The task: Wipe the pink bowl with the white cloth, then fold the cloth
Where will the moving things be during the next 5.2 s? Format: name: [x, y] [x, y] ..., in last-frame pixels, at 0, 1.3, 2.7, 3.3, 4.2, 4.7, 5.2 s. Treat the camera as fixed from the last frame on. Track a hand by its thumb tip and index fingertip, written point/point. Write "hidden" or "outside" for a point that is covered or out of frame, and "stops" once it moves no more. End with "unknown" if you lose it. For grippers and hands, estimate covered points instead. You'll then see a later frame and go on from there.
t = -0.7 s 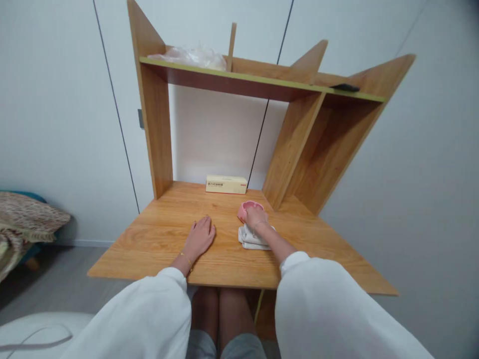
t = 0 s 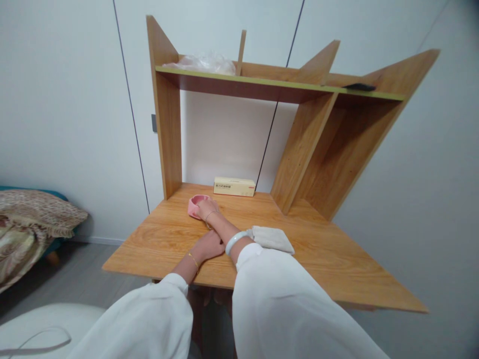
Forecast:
white cloth: [271, 239] [211, 219] [192, 228] stops
left hand: [227, 241]/[231, 239] [195, 216]/[197, 221] [235, 228]/[236, 220] stops
right hand: [195, 213]/[198, 208] [193, 233]/[189, 230] [236, 223]/[233, 210] stops

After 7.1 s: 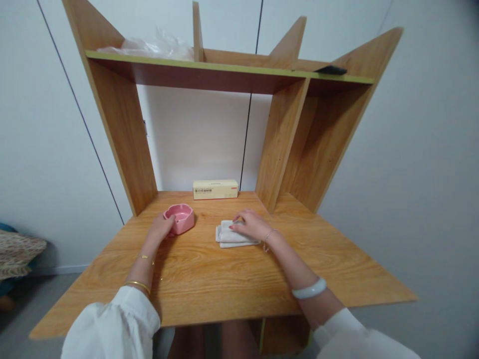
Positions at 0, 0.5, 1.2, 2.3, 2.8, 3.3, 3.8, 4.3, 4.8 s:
pink bowl: [180, 218] [195, 217] [216, 215] [214, 217] [218, 218] [216, 219] [215, 217] [218, 216] [219, 219]
white cloth: [235, 234] [229, 225] [228, 232] [226, 234] [228, 236] [226, 238] stops
right hand: [233, 229]/[235, 224] [228, 199]/[227, 200] [226, 216]/[224, 218] [224, 215]/[230, 200] [230, 216]/[235, 199] [225, 215]/[231, 196] [225, 215]/[232, 199] [231, 214]/[234, 201] [229, 216]/[234, 197]

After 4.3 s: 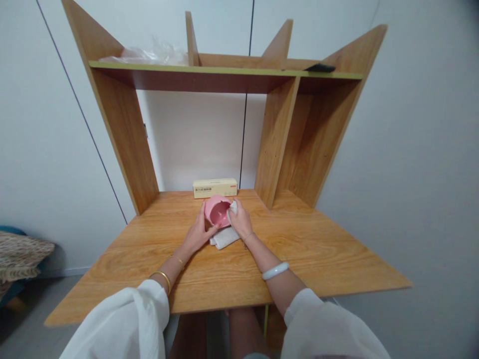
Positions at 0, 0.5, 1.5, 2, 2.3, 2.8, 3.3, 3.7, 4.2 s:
pink bowl: [218, 212] [218, 215] [203, 210] [196, 208] [205, 211] [236, 212] [244, 211] stops
white cloth: [226, 233] [227, 235] [222, 236] [222, 248] [223, 246] [223, 246] [223, 246] [223, 246] [226, 243]
right hand: [230, 210]/[233, 198] [228, 212]/[233, 194] [215, 225]/[222, 211] [215, 235]/[221, 243] [209, 211]/[214, 201] [244, 207]/[244, 214] [250, 206]/[251, 209] [235, 227]/[244, 236] [243, 237]/[248, 243]

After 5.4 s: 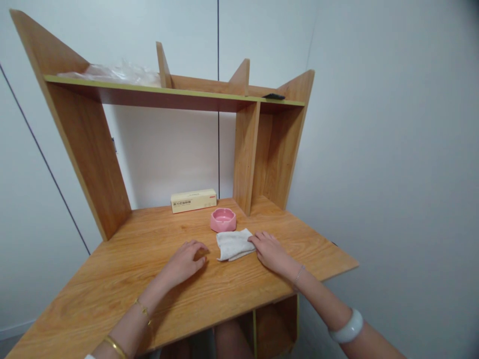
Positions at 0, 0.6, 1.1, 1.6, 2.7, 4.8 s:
pink bowl: [223, 219] [223, 219] [223, 219] [223, 219] [223, 219] [145, 235]
left hand: [205, 259]/[208, 255] [192, 243]/[195, 236] [191, 244]/[195, 235] [190, 244]/[194, 235] [190, 244]/[194, 236] [202, 258]/[208, 245]
right hand: [260, 247]/[249, 245] [225, 223]/[226, 226] [194, 242]/[185, 232] [197, 252]/[188, 235] [195, 249]/[191, 230] [145, 233]/[144, 230]

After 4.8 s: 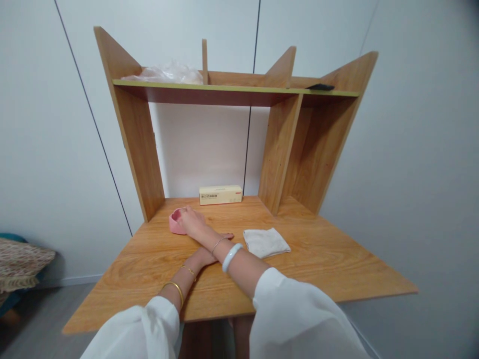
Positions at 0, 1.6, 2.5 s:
white cloth: [266, 242] [181, 247] [171, 249]
left hand: [229, 251]/[234, 239] [171, 238]/[166, 229] [211, 242]/[211, 238]
right hand: [181, 220]/[179, 217] [202, 236]/[202, 225] [205, 229]/[198, 211]

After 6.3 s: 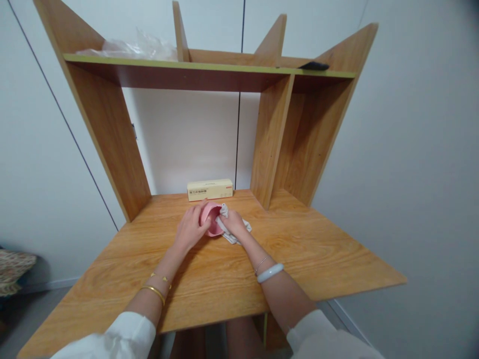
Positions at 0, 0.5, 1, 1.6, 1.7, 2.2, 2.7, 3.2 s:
pink bowl: [213, 219] [209, 221] [208, 217] [212, 210] [209, 212] [207, 221] [210, 216] [210, 222]
left hand: [209, 220]/[206, 203] [205, 225]/[200, 208] [207, 224]/[197, 206] [212, 224]/[195, 205] [209, 223]/[196, 206] [202, 221]/[198, 206] [211, 224]/[195, 205] [207, 225]/[199, 203]
right hand: [220, 218]/[220, 218] [219, 214]/[222, 200] [217, 215]/[221, 203] [222, 213]/[225, 200] [220, 215]/[222, 202] [216, 215]/[226, 197] [223, 215]/[222, 205] [219, 214]/[224, 200]

